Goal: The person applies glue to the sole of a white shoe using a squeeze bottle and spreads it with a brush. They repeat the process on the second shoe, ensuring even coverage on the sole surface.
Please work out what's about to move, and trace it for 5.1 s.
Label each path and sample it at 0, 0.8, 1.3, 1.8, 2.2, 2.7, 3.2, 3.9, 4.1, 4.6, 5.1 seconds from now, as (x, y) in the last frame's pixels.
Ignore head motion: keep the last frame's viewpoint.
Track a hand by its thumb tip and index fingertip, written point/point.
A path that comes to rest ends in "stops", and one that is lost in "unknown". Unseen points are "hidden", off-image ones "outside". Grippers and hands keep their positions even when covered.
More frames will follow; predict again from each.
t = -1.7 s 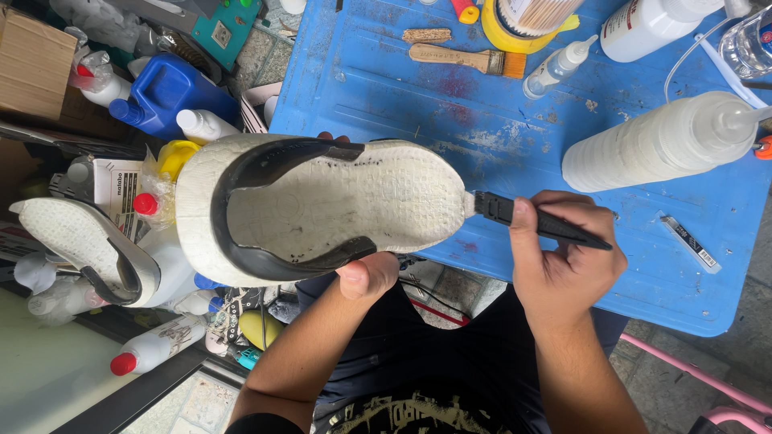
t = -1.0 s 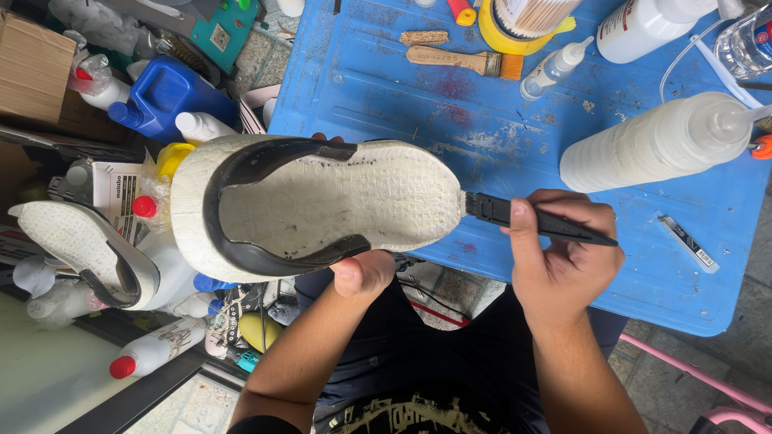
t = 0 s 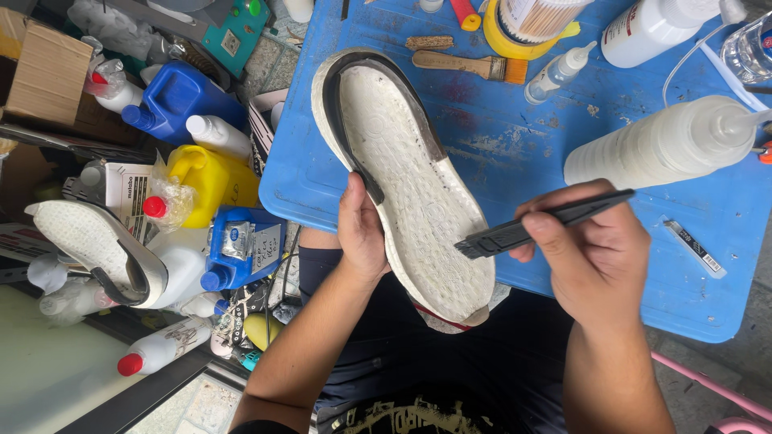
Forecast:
white shoe sole with black heel trim: (404, 187) (431, 222) (404, 173) (329, 116) (354, 119) (325, 121) (325, 121) (325, 121) (325, 121) (353, 112) (337, 134)
white shoe sole with black heel trim: (99, 252) (99, 252) (99, 252) (99, 252) (99, 252) (90, 237) (91, 257) (420, 259) (467, 259) (505, 262) (513, 265)
black flat brush: (545, 222) (481, 201) (601, 244) (583, 243) (534, 238) (537, 238) (498, 225) (467, 318) (521, 295) (571, 281) (582, 267)
left hand: (351, 178)/(402, 155) (363, 164)/(441, 165) (346, 118)/(411, 114) (324, 51)/(310, 35) (345, 75)/(285, 47) (95, 181)/(16, 197) (135, 257)/(36, 282) (423, 365)/(322, 256) (469, 358)/(370, 241) (402, 163)/(288, 63) (357, 198)/(283, 59)
right hand: (535, 216)/(544, 213) (459, 212)/(475, 186) (597, 256)/(605, 233) (608, 245)/(590, 237) (556, 230)/(539, 234) (565, 226)/(540, 237) (537, 207)/(506, 225) (444, 320)/(441, 285) (492, 281)/(487, 248) (546, 260)/(530, 246) (556, 257)/(543, 241)

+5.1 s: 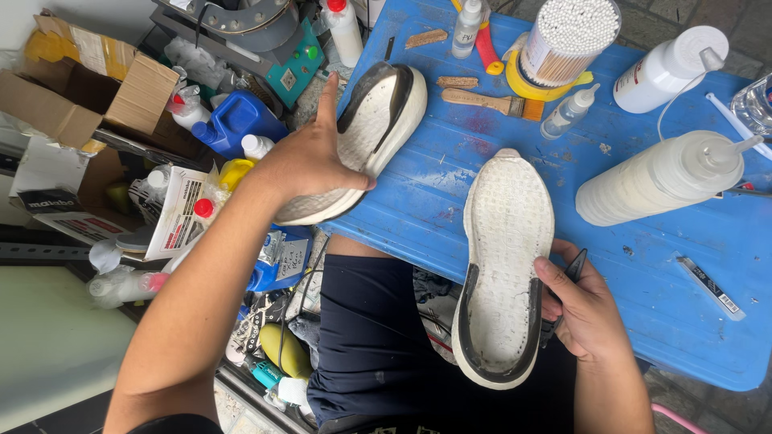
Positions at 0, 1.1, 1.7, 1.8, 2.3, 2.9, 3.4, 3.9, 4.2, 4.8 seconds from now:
white shoe sole with black heel trim: (359, 139) (365, 112) (373, 124) (373, 124) (358, 126) (354, 113) (352, 114) (342, 126) (354, 123) (354, 123)
white shoe sole with black heel trim: (504, 268) (510, 252) (496, 248) (491, 239) (470, 231) (462, 224) (462, 224) (471, 232) (462, 214) (453, 223)
black flat brush: (569, 275) (577, 263) (563, 244) (555, 247) (535, 240) (522, 228) (409, 231) (519, 223) (529, 213) (588, 252)
left hand: (368, 188)/(323, 71) (378, 198)/(450, 91) (435, 227)/(323, 148) (433, 216)/(318, 155) (387, 211)/(289, 159) (379, 213)/(308, 176) (380, 216)/(311, 177) (359, 209)/(299, 154) (342, 210)/(277, 171) (421, 263)/(426, 258)
right hand: (544, 262)/(535, 250) (542, 241)/(558, 222) (530, 237)/(544, 213) (524, 229)/(541, 208) (503, 228)/(509, 211) (490, 225)/(494, 200) (406, 236)/(379, 200) (484, 226)/(519, 205) (491, 213)/(505, 199) (690, 204)/(561, 177)

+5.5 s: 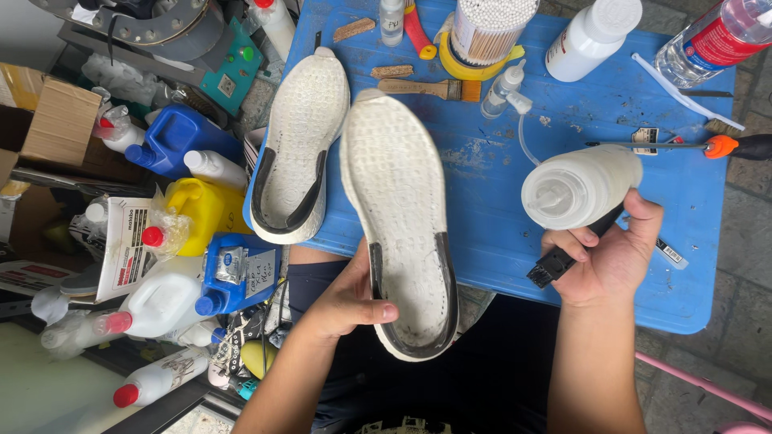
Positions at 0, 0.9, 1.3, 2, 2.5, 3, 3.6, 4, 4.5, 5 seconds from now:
white shoe sole with black heel trim: (399, 224) (443, 256) (443, 257) (445, 226) (430, 220) stops
black flat brush: (577, 245) (607, 201) (604, 196) (598, 183) (582, 162) (569, 151) (584, 166) (590, 184) (596, 206) (597, 221)
large translucent glue squeeze bottle: (583, 184) (633, 140) (623, 133) (616, 121) (571, 106) (554, 98) (568, 114) (575, 131) (577, 153) (570, 172)
left hand: (390, 314)/(391, 222) (401, 243)/(445, 232) (401, 242)/(442, 233) (419, 219)/(430, 216) (399, 200)/(394, 209) (384, 188)/(387, 192) stops
right hand: (640, 194)/(604, 185) (634, 163)/(636, 140) (618, 155)/(639, 131) (618, 135)/(646, 121) (568, 116)/(617, 104) (539, 113)/(600, 95) (556, 132)/(617, 113) (562, 148)/(623, 128) (562, 172)/(626, 146) (557, 191)/(600, 163)

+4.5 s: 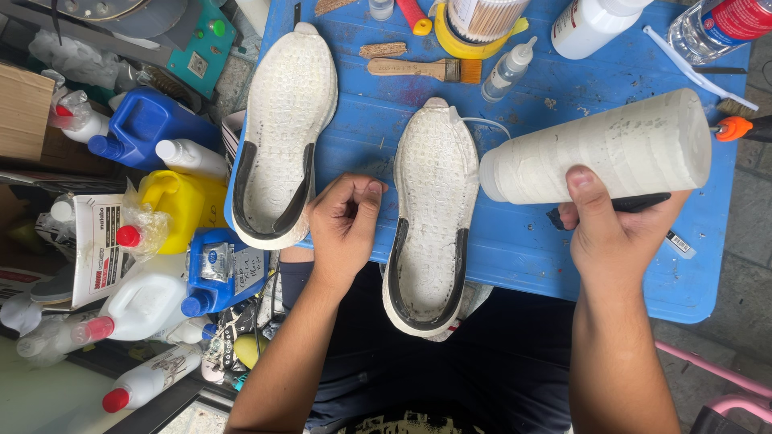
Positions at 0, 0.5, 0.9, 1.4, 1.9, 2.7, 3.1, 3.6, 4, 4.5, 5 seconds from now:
black flat brush: (613, 207) (617, 226) (608, 230) (559, 236) (582, 226) (561, 137) (517, 93) (518, 89) (523, 116) (525, 147) (528, 137)
large translucent glue squeeze bottle: (596, 151) (590, 174) (576, 184) (562, 174) (637, 140) (643, 136) stops
left hand: (378, 185)/(381, 190) (380, 184)/(382, 189) (381, 184)/(384, 188) (382, 176)/(385, 169) (436, 168)/(400, 132) (426, 168)/(405, 132) (424, 170)/(403, 130) (424, 169)/(402, 130) (422, 168)/(400, 130) (419, 165)/(396, 130) (416, 164)/(394, 132)
right hand: (577, 171)/(647, 140) (574, 194)/(621, 161) (562, 199)/(593, 177) (624, 161)/(575, 161) (643, 158)/(567, 153) (544, 132)/(562, 116) (496, 96)/(505, 90) (500, 88)/(508, 86) (501, 115)/(513, 111) (505, 145)/(518, 141) (510, 133)/(523, 127)

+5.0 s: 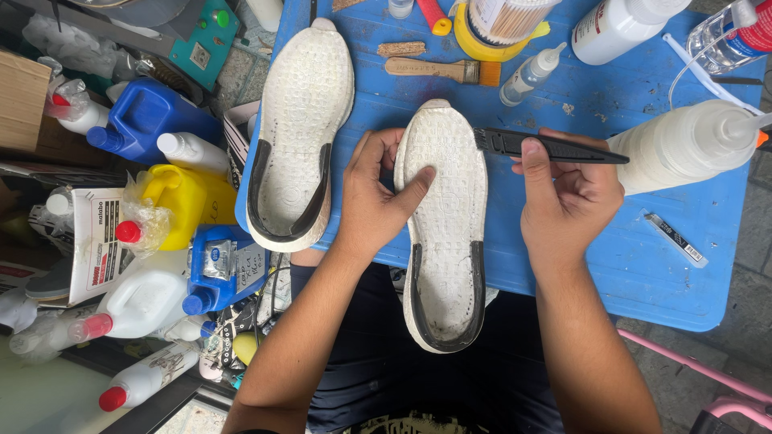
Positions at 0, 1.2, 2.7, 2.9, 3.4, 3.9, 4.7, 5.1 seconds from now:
white shoe sole with black heel trim: (443, 225) (446, 222) (438, 208) (437, 208) (439, 208) (437, 210) (435, 190) (437, 179)
black flat brush: (550, 148) (559, 200) (538, 236) (533, 240) (535, 266) (535, 271) (641, 258) (621, 261)
left hand: (433, 171)/(412, 137) (435, 171)/(413, 138) (420, 156)/(396, 126) (420, 158)/(394, 125) (419, 156)/(395, 126) (417, 158)/(391, 128) (410, 135)/(384, 109) (417, 146)/(395, 105)
right hand: (532, 143)/(545, 137) (545, 193)/(558, 194) (516, 230)/(532, 220) (512, 234)/(527, 224) (509, 254)/(522, 246) (510, 258)/(524, 253) (716, 274)/(655, 259) (679, 245)/(664, 245)

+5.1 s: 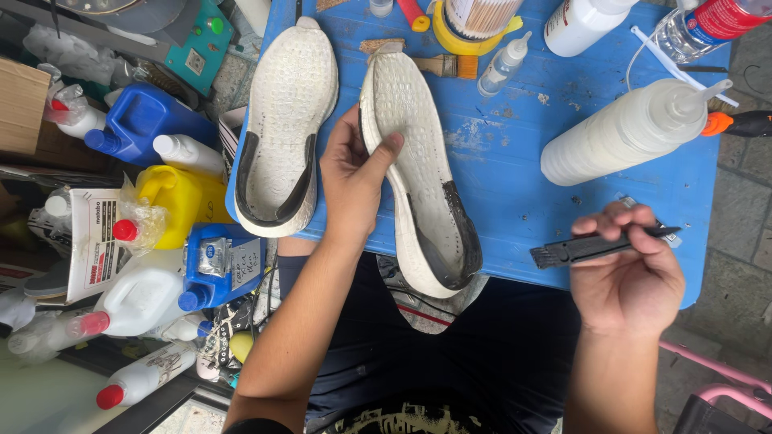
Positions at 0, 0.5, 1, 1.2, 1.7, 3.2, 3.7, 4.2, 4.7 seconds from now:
white shoe sole with black heel trim: (417, 169) (401, 171) (407, 173) (415, 168) (423, 145) (404, 130) (398, 126) (396, 126) (399, 139)
black flat brush: (601, 246) (576, 228) (564, 207) (576, 228) (666, 250) (617, 266) (611, 259) (580, 223) (536, 231)
large translucent glue squeeze bottle: (625, 133) (625, 133) (626, 129) (593, 153) (621, 195) (583, 217) (580, 211) (595, 168) (547, 158)
left hand: (396, 137)/(375, 98) (354, 140)/(386, 123) (361, 146)/(388, 134) (369, 144)/(391, 127) (391, 134)/(404, 108) (377, 127)/(373, 89) (371, 130)/(361, 91) (359, 128)/(357, 94) (357, 122)/(370, 99)
right hand: (656, 229)/(640, 229) (692, 174)/(576, 141) (639, 150)/(585, 128) (659, 168)/(613, 153) (607, 229)/(640, 163) (549, 243)/(596, 187) (548, 232)/(589, 182) (588, 190)/(586, 163) (612, 157)/(550, 146)

